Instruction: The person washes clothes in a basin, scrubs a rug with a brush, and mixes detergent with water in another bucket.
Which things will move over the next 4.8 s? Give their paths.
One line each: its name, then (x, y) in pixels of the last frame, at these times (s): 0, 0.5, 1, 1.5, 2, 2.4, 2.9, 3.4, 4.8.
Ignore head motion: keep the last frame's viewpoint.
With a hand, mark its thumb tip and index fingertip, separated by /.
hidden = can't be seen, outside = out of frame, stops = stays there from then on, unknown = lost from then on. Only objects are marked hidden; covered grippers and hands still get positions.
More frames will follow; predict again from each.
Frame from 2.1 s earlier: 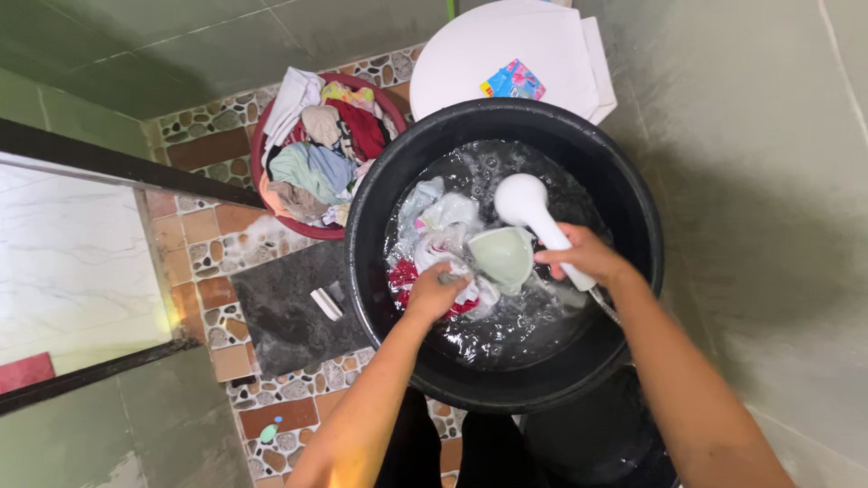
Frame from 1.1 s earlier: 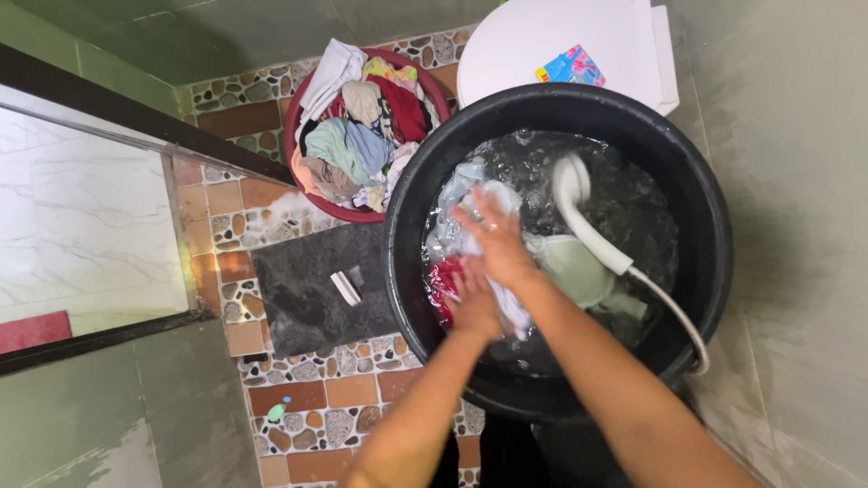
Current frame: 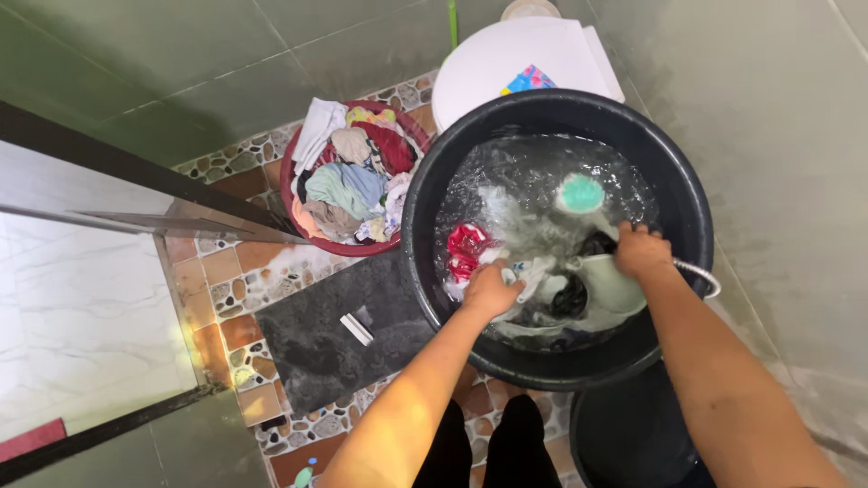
white handheld shower head: (599, 217) (572, 217) (553, 214) (550, 236) stops
wet white and red clothes: (495, 264) (488, 265) (492, 262) (488, 247) stops
bundle of blue, beige and red clothes: (350, 179) (350, 179) (350, 179) (350, 179) (358, 170) (372, 188) (330, 133) (561, 204) (543, 241)
left hand: (523, 285)/(505, 260) (524, 303)/(500, 274) (519, 290)/(500, 267) (427, 184)/(422, 163) (359, 176)/(308, 182) (360, 198)/(333, 199) (311, 154)/(301, 140) (542, 210)/(520, 171) (341, 200)/(302, 182)
right hand: (621, 253)/(627, 230) (582, 239)/(591, 235) (548, 233)/(575, 213) (454, 156)/(464, 117) (349, 159)/(372, 113) (367, 175)/(382, 141) (327, 118)/(336, 89) (586, 191)/(606, 171) (350, 191)/(340, 157)

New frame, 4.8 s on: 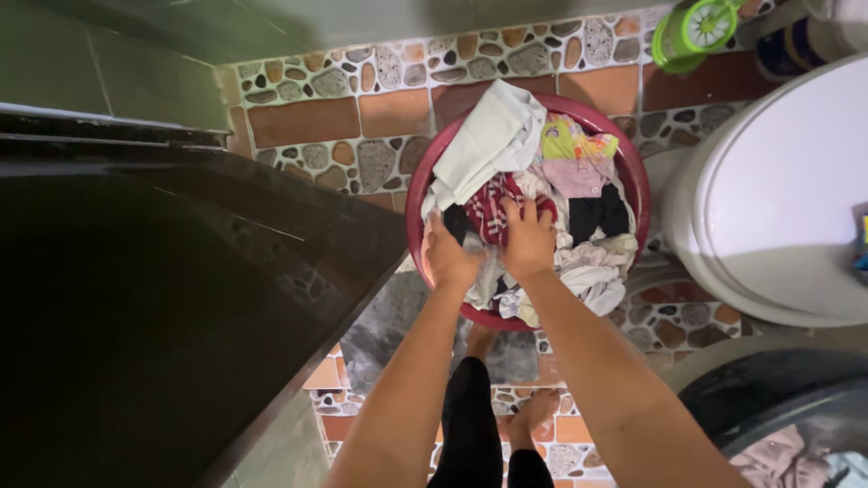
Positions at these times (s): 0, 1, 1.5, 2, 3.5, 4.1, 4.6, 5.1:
bundle of blue, beige and red clothes: (800, 464) (800, 464) (800, 464) outside outside outside stops
bundle of red plaid, black and white clothes: (495, 217) (569, 470) outside outside outside stops
blue and pink Downy sachets: (861, 244) (861, 244) (861, 244) (861, 244) (861, 244) (861, 244) (861, 244) (848, 216)
left hand: (485, 257)/(434, 211) (541, 435)/(588, 403) outside outside/(853, 421) outside outside outside/(840, 457) (847, 294)/(825, 261)
right hand: (503, 252)/(504, 198) outside outside outside outside outside outside (811, 223)/outside

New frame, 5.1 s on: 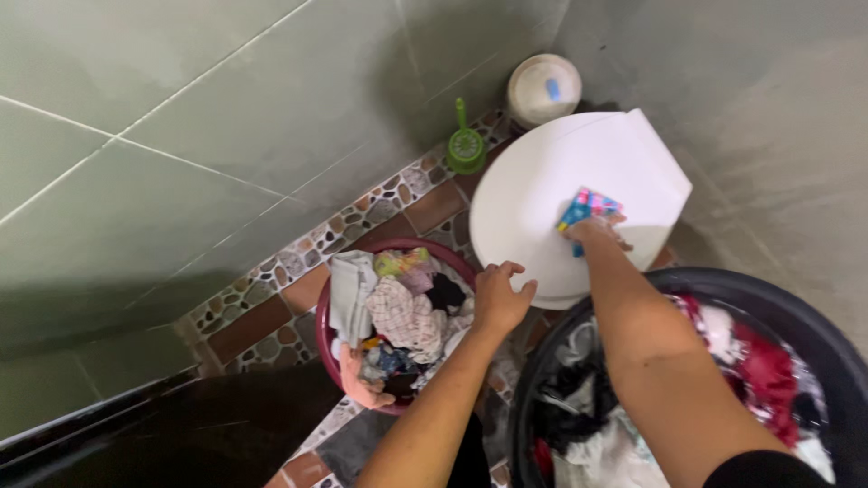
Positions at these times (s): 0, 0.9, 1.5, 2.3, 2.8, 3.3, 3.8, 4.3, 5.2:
blue and pink Downy sachets: (589, 214) (798, 475) outside outside outside outside outside outside outside
left hand: (534, 283)/(520, 270) outside/(817, 468) outside outside outside outside outside outside outside
right hand: (566, 231)/(623, 218) (772, 448)/(759, 412) outside outside outside outside outside outside outside

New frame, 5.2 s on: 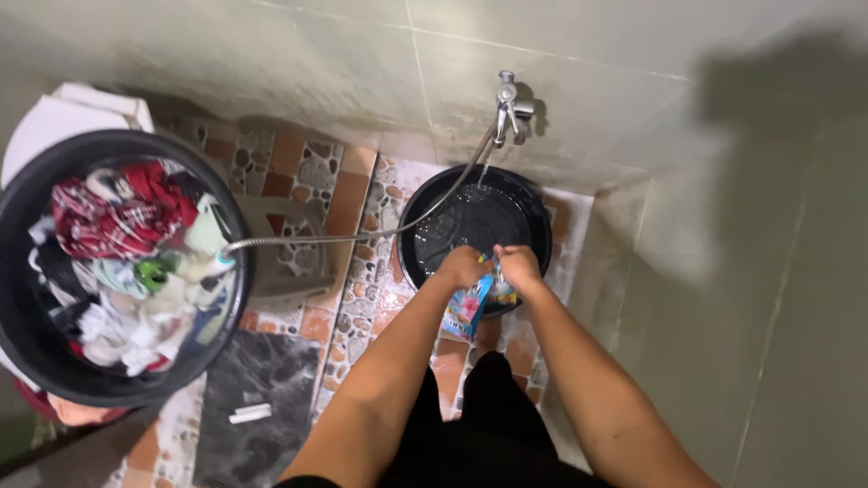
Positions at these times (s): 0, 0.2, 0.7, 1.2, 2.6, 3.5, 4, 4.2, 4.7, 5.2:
blue and pink Downy sachets: (475, 298) (487, 308) (486, 311) (486, 314) (491, 270) (488, 266) (487, 246) (486, 219) (501, 163) (487, 166)
chrome faucet lever: (514, 119) (514, 119) (514, 119) (514, 119) (514, 119) (514, 119) (514, 119) (514, 119) (514, 119) (532, 103)
left hand: (495, 265)/(479, 269) (496, 273)/(483, 286) (483, 279)/(484, 290) (485, 284)/(484, 286) (505, 237)/(495, 248) (484, 236)/(484, 245) (484, 220)/(481, 236) (488, 212)/(480, 210) (502, 163)/(494, 154) (490, 170)/(486, 156)
right hand: (495, 249)/(499, 257) (496, 262)/(500, 270) (500, 269)/(512, 282) (510, 278)/(516, 292) (512, 237)/(517, 240) (489, 233)/(485, 243) (483, 217)/(486, 220) (486, 175)/(480, 175) (536, 143)/(536, 132) (525, 106)/(528, 81)

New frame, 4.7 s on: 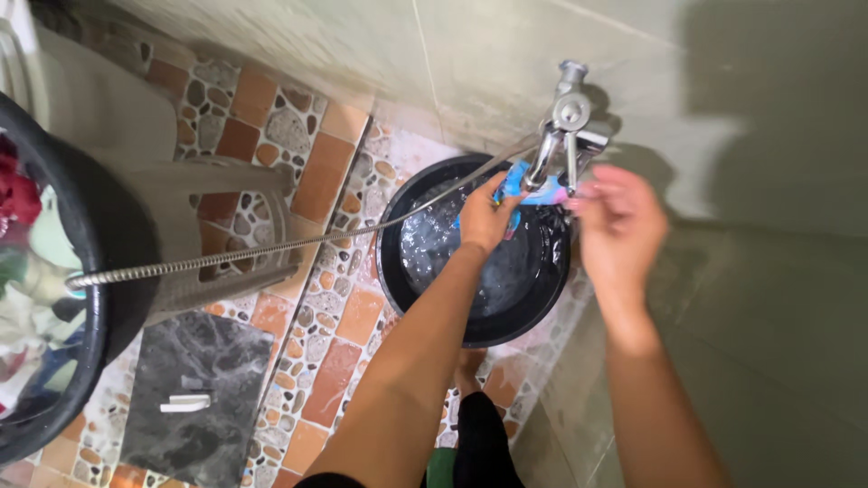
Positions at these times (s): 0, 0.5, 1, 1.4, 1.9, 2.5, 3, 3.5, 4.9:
blue and pink Downy sachets: (526, 192) (504, 193) (487, 221) (491, 227) (491, 247) (511, 264) (472, 297) (466, 313) outside
chrome faucet lever: (571, 156) (607, 134) (624, 133) (624, 133) (624, 133) (614, 138) (551, 152) (545, 162) (545, 162)
left hand: (527, 194)/(518, 176) (507, 201)/(505, 177) (484, 232)/(490, 202) (491, 226)/(491, 216) (497, 224)/(498, 207) (524, 208)/(514, 197) (457, 238)/(460, 258) (429, 270)/(452, 260) outside/(481, 453)
right hand: (590, 192)/(594, 172) (594, 142)/(612, 94) (510, 209)/(500, 200) (506, 201)/(499, 197) (505, 203)/(496, 198) (604, 182)/(641, 142) (535, 212)/(548, 181) (464, 313)/(464, 310) (501, 447)/(513, 443)

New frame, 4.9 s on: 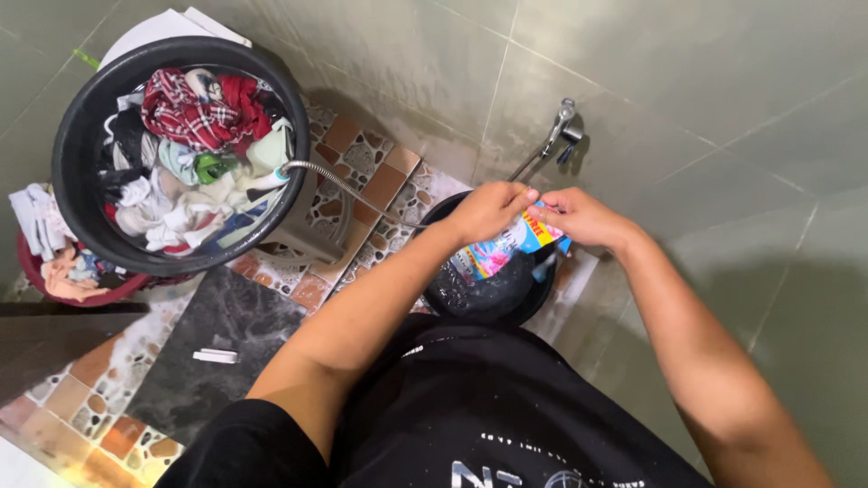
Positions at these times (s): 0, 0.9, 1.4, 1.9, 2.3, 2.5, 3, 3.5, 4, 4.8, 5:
blue and pink Downy sachets: (513, 240) (504, 263) (500, 248) (507, 246) (512, 243) (512, 256) (491, 320) (477, 323) (473, 304) (500, 296) (499, 289)
left hand: (533, 196)/(525, 209) (499, 230)/(495, 244) (498, 234)/(496, 239) (505, 233)/(496, 243) (508, 225)/(496, 233) (505, 234)/(507, 231) (501, 265)/(502, 268) (476, 283)/(474, 287) (463, 281)/(459, 289) (497, 258)/(490, 270) (497, 272)/(497, 276)
right hand: (532, 212)/(535, 224) (517, 245)/(511, 257) (506, 225)/(506, 229) (508, 216)/(500, 225) (516, 209)/(507, 221) (519, 219)/(511, 229) (501, 272)/(497, 277) (493, 295)/(493, 304) (516, 289)/(512, 288) (500, 278)/(497, 282) (501, 276)/(498, 278)

